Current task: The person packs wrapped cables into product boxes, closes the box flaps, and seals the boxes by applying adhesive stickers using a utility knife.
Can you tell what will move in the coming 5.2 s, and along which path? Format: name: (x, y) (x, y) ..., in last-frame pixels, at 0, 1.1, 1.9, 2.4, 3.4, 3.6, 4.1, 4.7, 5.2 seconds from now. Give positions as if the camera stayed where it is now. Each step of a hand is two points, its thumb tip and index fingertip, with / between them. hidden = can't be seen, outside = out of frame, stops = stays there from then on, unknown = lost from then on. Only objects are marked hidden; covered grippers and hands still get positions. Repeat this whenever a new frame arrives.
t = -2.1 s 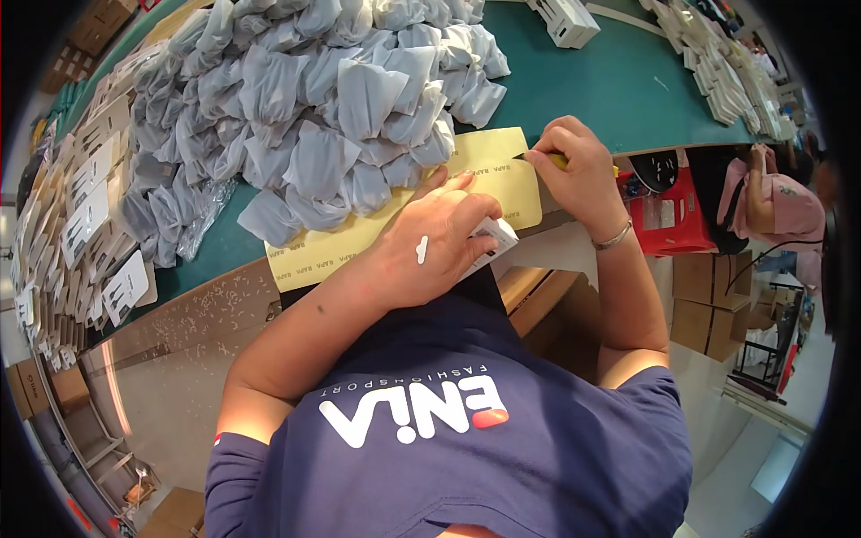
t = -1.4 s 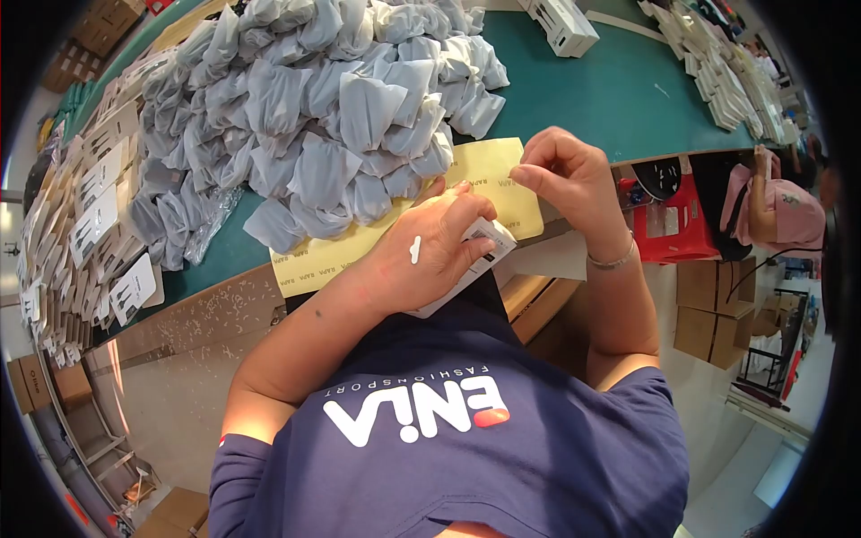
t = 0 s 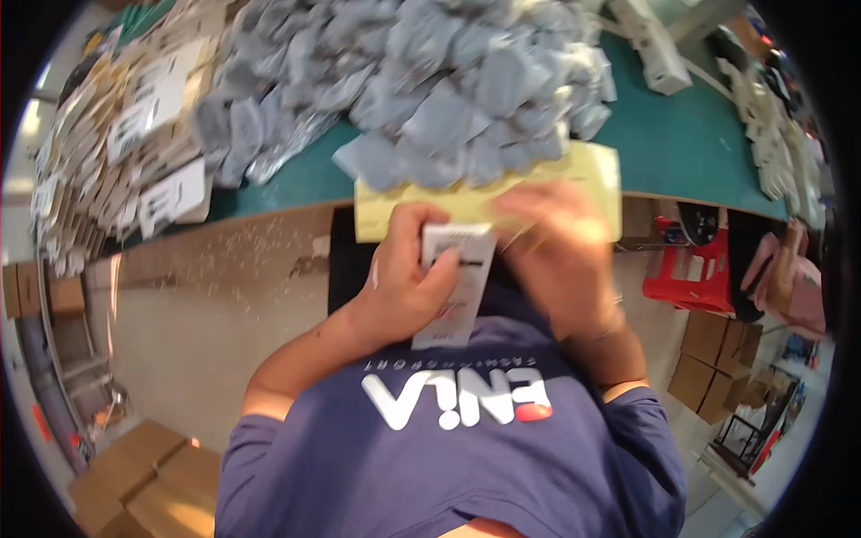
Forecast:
yellow utility knife: (527, 242) hidden (604, 138) (540, 86) (492, 283) (485, 278) (528, 268) (514, 245) (515, 297)
white product box: (453, 285) (670, 131) stops
white product box: (171, 196) (171, 196) (171, 191) (226, 247) (407, 259) (413, 267) (446, 287) (442, 300) (444, 305)
cable in gray wrapper: hidden hidden (545, 77) (497, 85) hidden hidden hidden hidden hidden
left hand: (448, 259)/(436, 223) (377, 247)/(380, 220) (184, 212)/(154, 177) (255, 333)/(234, 210) (421, 297)/(370, 202) (421, 288)/(382, 220) (442, 281)/(427, 233) (445, 297)/(421, 219) (440, 298)/(443, 247)
right hand: (508, 235)/(501, 209) (678, 146)/(686, 123) (565, 133)/(565, 124) (514, 95)/(525, 77) (440, 279)/(447, 228) (432, 278)/(446, 239) (483, 240)/(482, 228) (464, 264)/(456, 255) (472, 290)/(457, 269)

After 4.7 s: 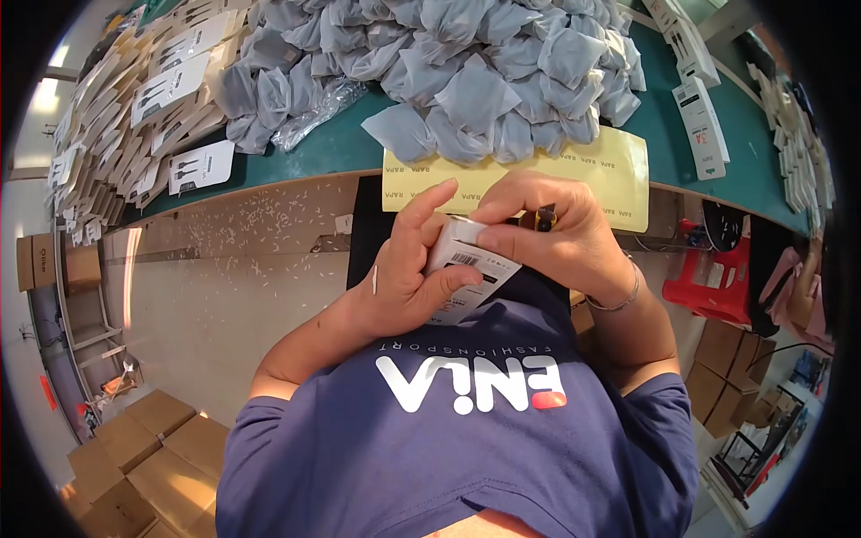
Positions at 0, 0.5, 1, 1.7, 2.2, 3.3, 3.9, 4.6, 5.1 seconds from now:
yellow utility knife: (545, 219) (542, 275) (607, 224) (659, 179) hidden hidden (646, 241) (738, 207) hidden
white product box: (701, 129) (701, 129) (701, 129) (701, 129) (701, 129) (701, 129) (701, 129) (701, 129) (684, 82)
white product box: (467, 273) (475, 278) (525, 268) (608, 224) (550, 229) (451, 269) (522, 253) (729, 201) (713, 168)
clear seal sticker: hidden hidden hidden (606, 164) (587, 195) hidden hidden hidden hidden
left hand: (470, 271)/(450, 188) (465, 272)/(471, 218) (503, 260)/(507, 230) (586, 226)/(600, 209) (542, 223)/(549, 190) (431, 228)/(436, 204) (474, 171)/(483, 136) (545, 239)/(557, 221) (522, 241)/(539, 222)
right hand: (491, 236)/(485, 225) (498, 265)/(485, 240) (650, 207)/(641, 202) (633, 166)/(643, 169) (598, 198)/(604, 195) (495, 227)/(478, 196) (560, 266)/(561, 242) (732, 209)/(738, 200) (713, 116)/(718, 122)

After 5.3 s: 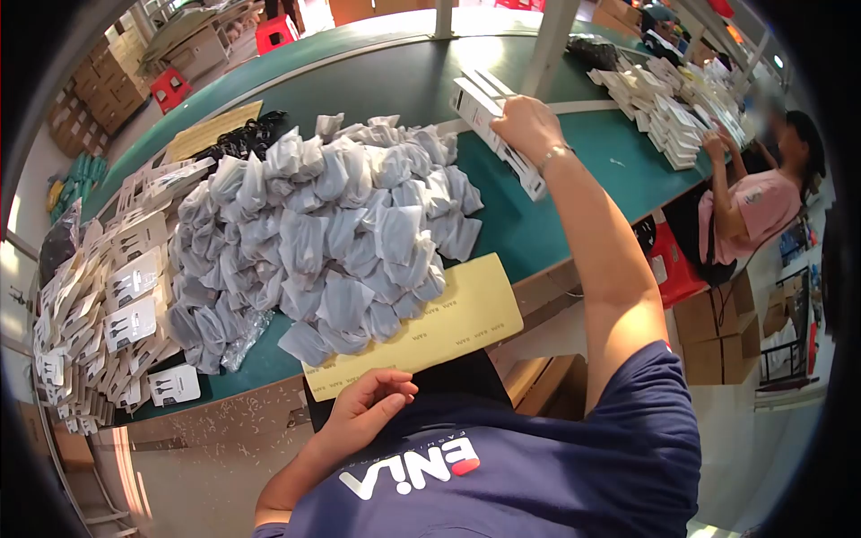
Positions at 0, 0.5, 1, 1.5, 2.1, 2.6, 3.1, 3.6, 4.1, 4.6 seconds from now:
yellow utility knife: hidden hidden hidden hidden (493, 222) (491, 241) (433, 205) (437, 256) (401, 395) (399, 417)
white product box: (484, 114) (477, 99) (484, 106) (481, 101) hidden hidden hidden hidden hidden hidden
white product box: (515, 159) (486, 122) (478, 116) (476, 110) hidden hidden hidden hidden hidden hidden
white product box: (174, 385) (174, 385) (174, 385) (174, 385) (174, 385) (189, 390) (330, 439) (348, 398) (353, 410) (347, 411)
cable in gray wrapper: hidden hidden hidden hidden hidden (394, 239) (395, 239) (371, 268) hidden hidden
left hand: (398, 401)/(406, 377) (359, 410)/(363, 386) (376, 412)/(382, 388) (371, 417)/(375, 395) (214, 414)/(200, 400) (200, 411)/(175, 385) (321, 471)/(328, 409) (322, 414)/(355, 367) (358, 440)/(366, 375) (354, 420)/(318, 389)
right hand: (500, 123)/(511, 125) (472, 93)/(497, 88) (508, 152)/(535, 128) (504, 150)/(529, 128) (466, 223)/(455, 215) (461, 244)/(451, 240) (404, 226)/(413, 207) (399, 269)/(392, 224) (370, 385)/(349, 372) (367, 417)/(355, 395)

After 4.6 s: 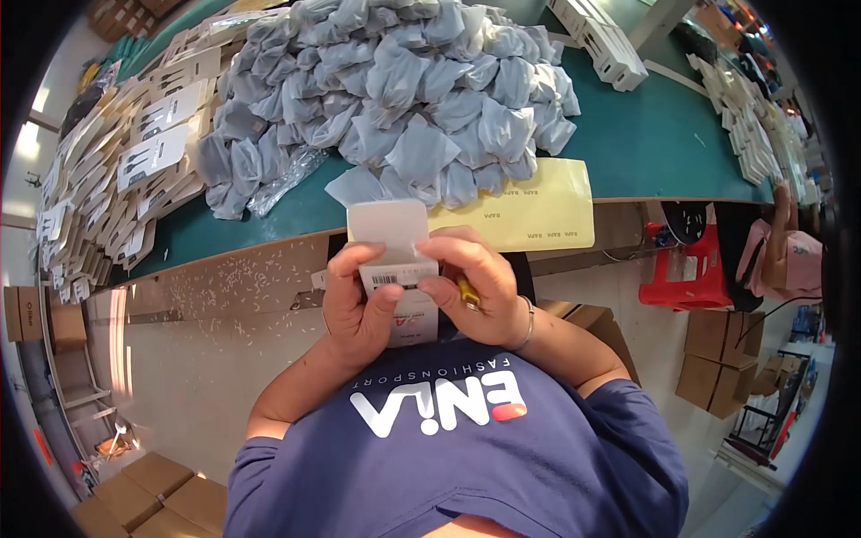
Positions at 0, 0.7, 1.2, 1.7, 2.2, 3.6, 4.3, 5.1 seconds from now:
yellow utility knife: (468, 292) (484, 284) (496, 254) (470, 238) (467, 285) (576, 188) (546, 207) (494, 239)
white product box: (398, 276) (413, 284) (422, 296) (420, 306) (411, 315) (511, 256) (428, 294) (417, 300)
clear seal sticker: hidden hidden hidden hidden hidden (532, 191) (454, 246) hidden
left hand: (405, 287)/(375, 235) (408, 279)/(392, 247) (417, 293)/(404, 263) (423, 300)/(404, 259) (409, 300)/(398, 256) (506, 254)/(508, 238) (419, 267)/(419, 241) (392, 274)/(397, 248)
right hand: (424, 286)/(425, 248) (434, 288)/(432, 269) (445, 262)/(436, 249) (430, 273)/(420, 256) (422, 293)/(410, 283) (556, 186)/(567, 187) (468, 252)/(466, 244) (461, 245)/(456, 226)

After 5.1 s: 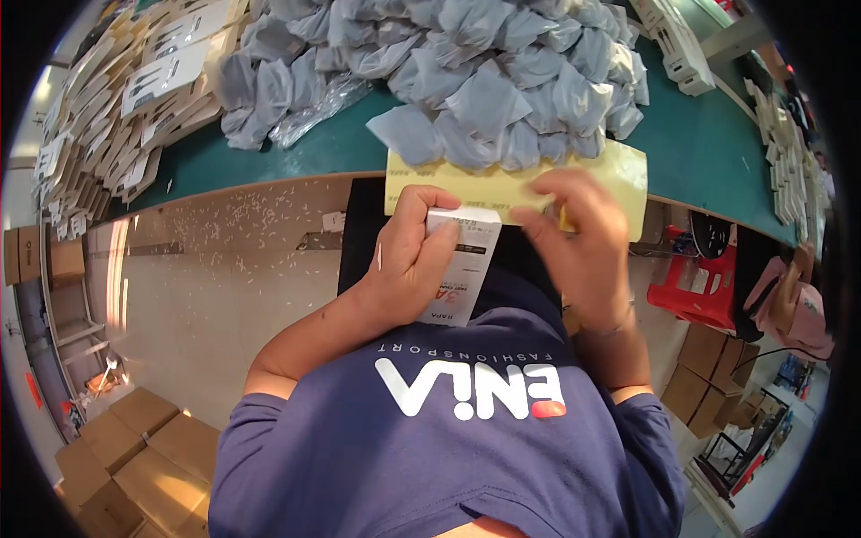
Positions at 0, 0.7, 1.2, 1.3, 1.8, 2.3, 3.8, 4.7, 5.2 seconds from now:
yellow utility knife: (564, 218) (590, 278) (651, 235) (661, 227) (700, 195) (614, 92) (525, 271) (553, 219) (539, 200)
white product box: (459, 266) (528, 231) (706, 125) stops
white product box: (164, 77) (164, 77) (164, 77) (164, 77) (180, 68) (262, 193) (469, 243) (474, 275) (467, 274)
left hand: (437, 235)/(447, 205) (509, 216)/(500, 141) (380, 209)/(380, 177) (285, 179)/(274, 149) (174, 91)/(178, 46) (286, 260)/(278, 132) (461, 262)/(437, 203) (471, 281)/(459, 227) (469, 280)/(454, 231)
right hand: (525, 215)/(525, 194) (562, 265)/(580, 198) (716, 130)/(722, 108) (720, 140)/(728, 122) (678, 181)/(673, 180) (589, 95)/(599, 82) (474, 258)/(495, 216) (493, 250)/(492, 236) (491, 228)/(491, 219)

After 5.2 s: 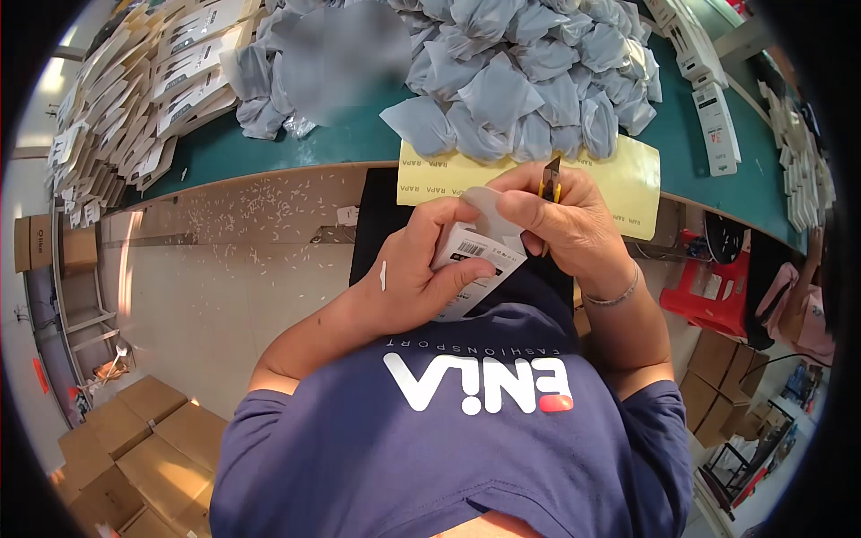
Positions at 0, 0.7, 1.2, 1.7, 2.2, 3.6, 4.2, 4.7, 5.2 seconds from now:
yellow utility knife: (549, 188) (536, 230) (542, 245) (552, 268) (614, 185) (567, 211) (596, 226) (593, 256) (626, 216)
white product box: (476, 262) (462, 265) (467, 269) (486, 268) (537, 242) (509, 249) (500, 250) (502, 256) (512, 253)
left hand: (478, 270)/(464, 219) (469, 267)/(453, 200) (468, 266)/(472, 214) (477, 264)/(475, 222) (524, 230)/(532, 191) (509, 247)/(503, 169) (494, 237)/(493, 174) (496, 242)/(498, 191) (506, 243)/(509, 209)
right hand: (501, 216)/(501, 207) (483, 237)/(477, 222) (500, 247)/(484, 234) (528, 268)/(515, 231) (599, 183)/(604, 179) (525, 210)/(524, 202) (552, 223)/(541, 210) (550, 248)/(537, 239) (608, 222)/(603, 216)

